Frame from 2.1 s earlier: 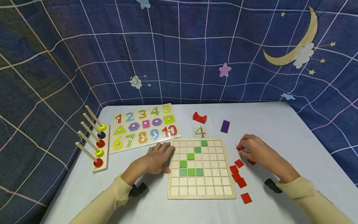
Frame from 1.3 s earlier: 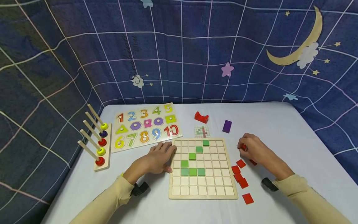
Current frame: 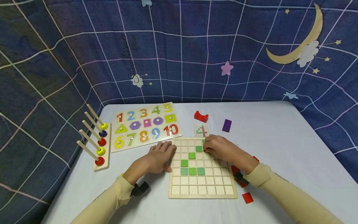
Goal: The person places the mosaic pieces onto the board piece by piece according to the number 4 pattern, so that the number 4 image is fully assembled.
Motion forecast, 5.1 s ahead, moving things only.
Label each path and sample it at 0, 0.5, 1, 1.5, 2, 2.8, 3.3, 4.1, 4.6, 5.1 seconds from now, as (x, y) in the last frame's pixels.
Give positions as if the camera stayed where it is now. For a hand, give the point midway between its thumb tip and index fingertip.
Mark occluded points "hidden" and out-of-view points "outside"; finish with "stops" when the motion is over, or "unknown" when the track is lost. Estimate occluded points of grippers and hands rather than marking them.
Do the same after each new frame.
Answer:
red square mosaic tile: (256, 159) (256, 159) (255, 159) (254, 159) (254, 159) (245, 154) (224, 154) (206, 155) stops
right hand: (201, 151) (201, 151) (208, 152) (220, 151) (247, 160) (241, 158) (221, 158) (204, 157) stops

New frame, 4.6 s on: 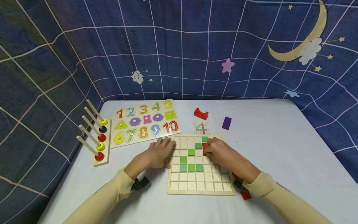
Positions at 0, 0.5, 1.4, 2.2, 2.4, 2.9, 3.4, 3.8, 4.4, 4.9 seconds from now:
red square mosaic tile: hidden hidden (233, 166) (230, 161) (223, 160) (206, 160) stops
right hand: (203, 155) (203, 155) (228, 166) (225, 164) (218, 163) (203, 161) (204, 162) (205, 163) (213, 164) (229, 165)

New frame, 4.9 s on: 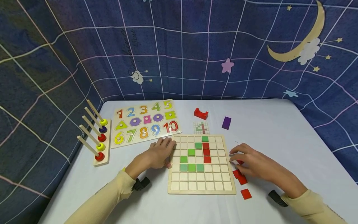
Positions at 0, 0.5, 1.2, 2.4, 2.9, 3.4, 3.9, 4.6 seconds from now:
red square mosaic tile: (240, 162) (242, 163) (239, 162) (207, 168) stops
right hand: (230, 165) (237, 165) (235, 164) (207, 171) (206, 171) (206, 170) (217, 170) (232, 178)

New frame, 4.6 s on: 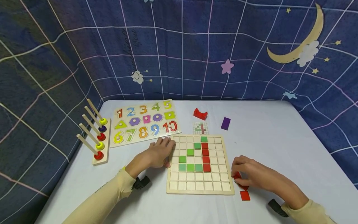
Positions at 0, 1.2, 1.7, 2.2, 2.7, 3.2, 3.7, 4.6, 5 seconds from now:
red square mosaic tile: (237, 176) (215, 178) (207, 177) stops
red square mosaic tile: (244, 186) hidden hidden hidden hidden hidden (246, 186) (237, 182) (225, 183)
right hand: (230, 179) (211, 179) (203, 179) (204, 180) (208, 184) (221, 184) (239, 193) (232, 185) (221, 185)

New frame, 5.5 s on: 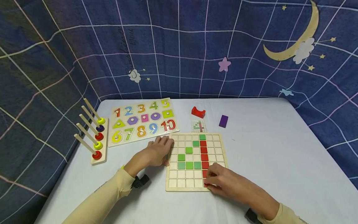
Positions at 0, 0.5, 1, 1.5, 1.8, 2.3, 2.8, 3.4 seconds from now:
red square mosaic tile: (243, 194) (243, 194) (243, 194) (243, 194) (244, 192) (243, 191) (229, 178) (215, 165)
right hand: (204, 185) (203, 185) (207, 185) (228, 186) (238, 195) (238, 194) (226, 180) (213, 167)

